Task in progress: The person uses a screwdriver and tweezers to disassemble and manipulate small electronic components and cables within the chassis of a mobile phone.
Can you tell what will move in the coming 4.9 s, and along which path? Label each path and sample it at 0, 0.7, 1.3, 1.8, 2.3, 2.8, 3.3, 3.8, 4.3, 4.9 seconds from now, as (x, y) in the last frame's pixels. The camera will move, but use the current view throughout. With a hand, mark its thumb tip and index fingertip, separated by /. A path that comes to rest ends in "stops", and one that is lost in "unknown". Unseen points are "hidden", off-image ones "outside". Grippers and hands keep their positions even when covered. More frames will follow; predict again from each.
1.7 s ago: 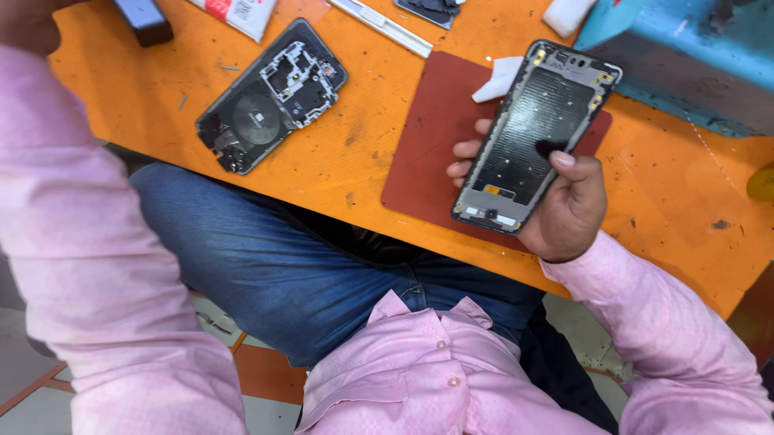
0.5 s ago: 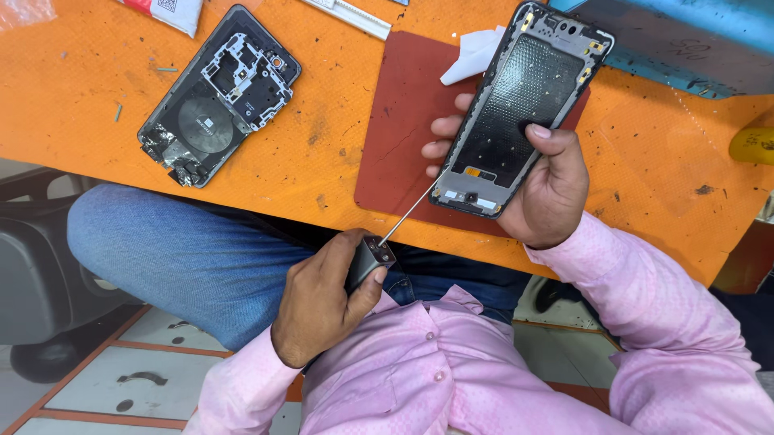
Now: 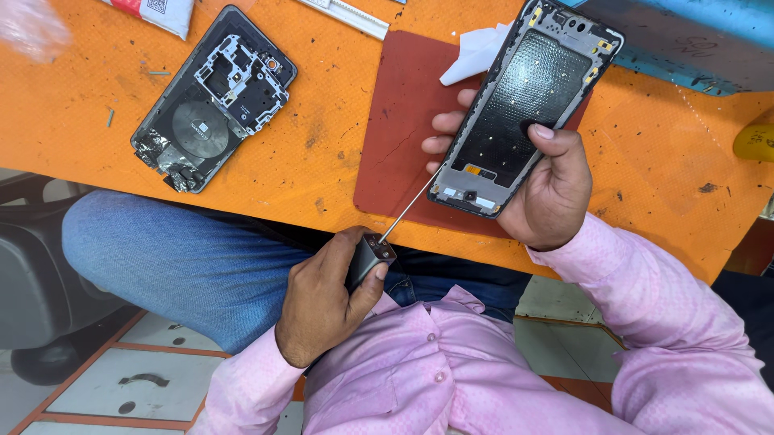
black and silver phone frame: (522, 111) (521, 110) (522, 111) (526, 113) (523, 114) (522, 115) (522, 115) (520, 118) (519, 120) (540, 102)
grey electric screwdriver tool with long metal shaft: (368, 261) (380, 258) (394, 247) (406, 235) (411, 225) (412, 220) (412, 216) (411, 210) (408, 211) (381, 260)
left hand: (384, 265)/(366, 232) (396, 261)/(374, 229) (404, 247)/(382, 214) (413, 239)/(391, 207) (418, 229)/(396, 196) (421, 224)/(398, 192) (422, 221)/(400, 189) (422, 215)/(400, 182) (419, 219)/(398, 184) (392, 263)/(371, 233)
right hand: (539, 129)/(468, 101) (540, 129)/(471, 96) (539, 131)/(467, 96) (541, 134)/(469, 96) (523, 152)/(466, 98) (517, 158)/(465, 101) (516, 161)/(464, 103) (511, 166)/(462, 107) (512, 165)/(463, 110) (525, 147)/(483, 81)

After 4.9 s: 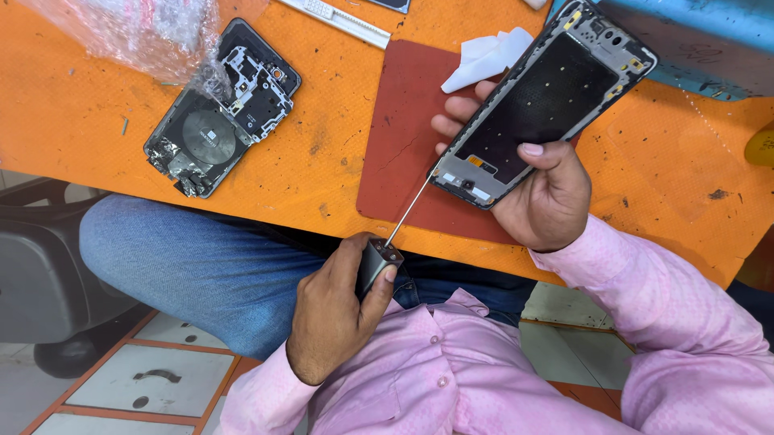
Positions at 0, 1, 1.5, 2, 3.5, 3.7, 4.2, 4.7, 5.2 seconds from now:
black and silver phone frame: (539, 106) (543, 106) (544, 108) (549, 110) (527, 122) stops
grey electric screwdriver tool with long metal shaft: (377, 267) (383, 282) (404, 290) (408, 287) (424, 266) (427, 263) (433, 260) (440, 253) (444, 250)
left hand: (392, 268)/(371, 238) (397, 286)/(381, 255) (417, 295)/(400, 259) (424, 294)/(406, 255) (443, 277)/(421, 233) (445, 274)/(424, 232) (450, 269)/(431, 231) (459, 262)/(438, 223) (462, 260)/(444, 220)
right hand: (525, 152)/(483, 85) (527, 149)/(486, 80) (529, 146)/(486, 84) (539, 144)/(487, 85) (628, 129)/(477, 92) (628, 127)/(477, 90) (629, 124)/(471, 93) (636, 124)/(469, 94) (612, 139)/(472, 95)

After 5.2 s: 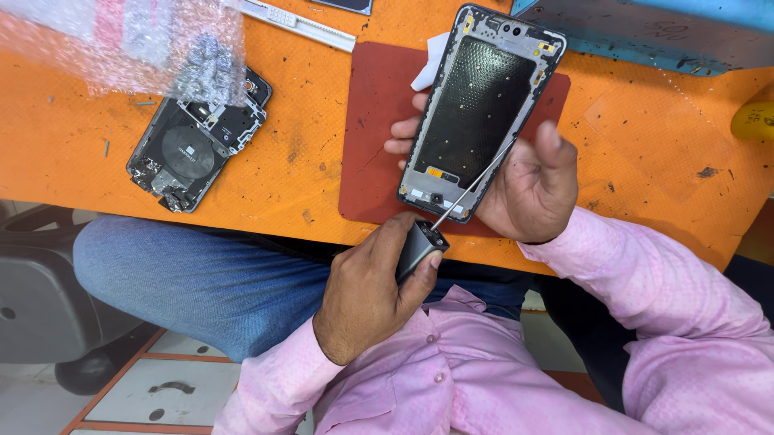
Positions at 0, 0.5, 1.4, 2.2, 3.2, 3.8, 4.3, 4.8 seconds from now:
right hand: (561, 123)/(430, 90) (476, 196)/(420, 101) (474, 181)/(422, 103) (459, 185)/(422, 98) (461, 174)/(421, 99) (463, 193)/(422, 100) (457, 192)/(421, 102) (460, 197)/(419, 109)

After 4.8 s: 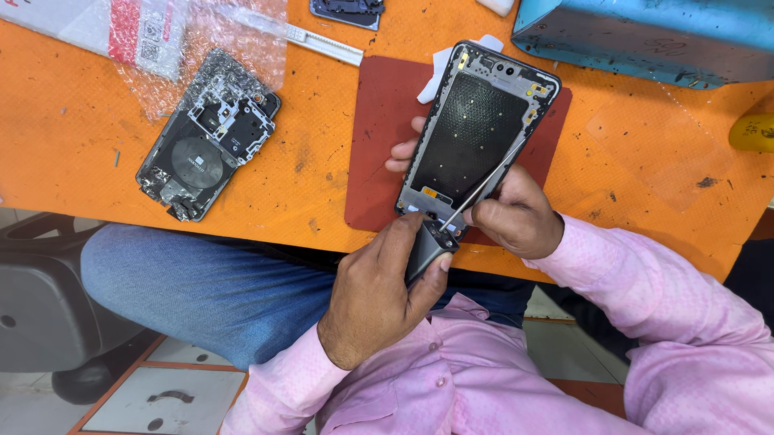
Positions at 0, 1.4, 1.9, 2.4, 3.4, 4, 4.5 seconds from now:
black and silver phone frame: (476, 140) (479, 136) (490, 125) (522, 106) (499, 117) (494, 121) (498, 129)
grey electric screwdriver tool with long metal shaft: (428, 247) (401, 270) (398, 263) (404, 223) (402, 215) (404, 207) (391, 201)
left hand: (446, 259)/(423, 216) (418, 283)/(395, 238) (417, 278)/(394, 231) (420, 243)/(404, 190) (419, 233)/(402, 178) (423, 228)/(404, 170) (411, 219)/(390, 162)
right hand: (463, 211)/(423, 125) (449, 217)/(428, 116) (461, 204)/(441, 105) (491, 191)/(472, 81) (484, 199)/(444, 103) (482, 202)/(439, 111) (494, 196)/(444, 118)

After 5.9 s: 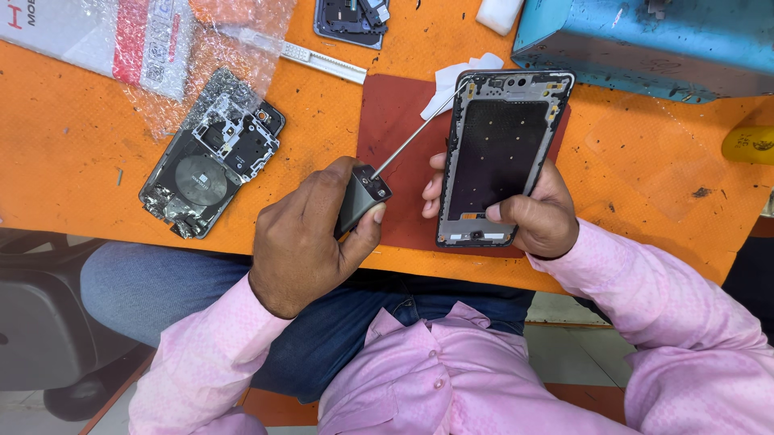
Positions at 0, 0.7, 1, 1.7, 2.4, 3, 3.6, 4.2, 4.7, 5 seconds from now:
right hand: (491, 219)/(445, 159) (494, 217)/(452, 149) (489, 216)/(449, 149) (490, 217)/(448, 148) (496, 219)/(446, 154) (510, 223)/(454, 166) (497, 218)/(453, 145) (476, 211)/(446, 140) (457, 206)/(442, 133) (456, 205)/(439, 135)

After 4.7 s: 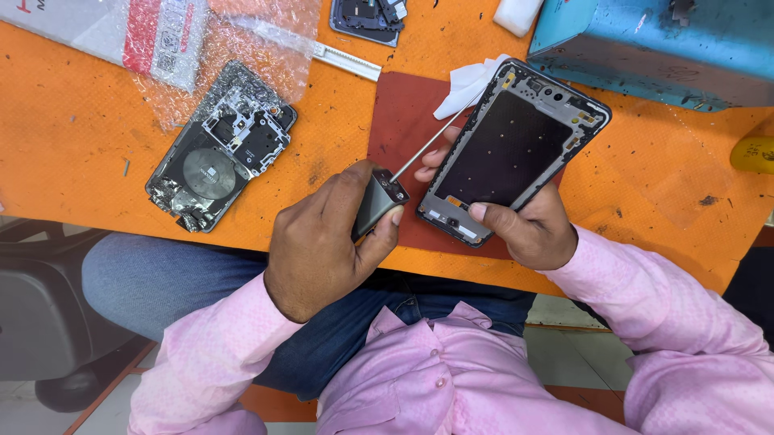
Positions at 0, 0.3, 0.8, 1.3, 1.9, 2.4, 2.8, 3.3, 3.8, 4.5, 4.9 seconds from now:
black and silver phone frame: (512, 151) (511, 151) (508, 156) (510, 159) (513, 163) (513, 166) (508, 164) (494, 225) (513, 228) stops
grey electric screwdriver tool with long metal shaft: (377, 203) (380, 203) (378, 202) (371, 199) (368, 198) (346, 180) (352, 180) (346, 188) (322, 207) stops
left hand: (398, 213)/(370, 166) (398, 214)/(372, 167) (397, 213)/(371, 164) (391, 210)/(363, 162) (389, 208)/(359, 159) (370, 186)/(333, 142) (375, 193)/(340, 148) (375, 214)/(353, 173) (416, 217)/(411, 192) (413, 206)/(420, 189) (416, 213)/(425, 190)
right hand: (471, 208)/(458, 134) (470, 207)/(456, 135) (472, 212)/(450, 145) (485, 217)/(456, 148) (509, 228)/(457, 161) (511, 228)/(460, 165) (510, 225)/(456, 169) (502, 238)/(469, 232) (522, 241)/(493, 242) stops

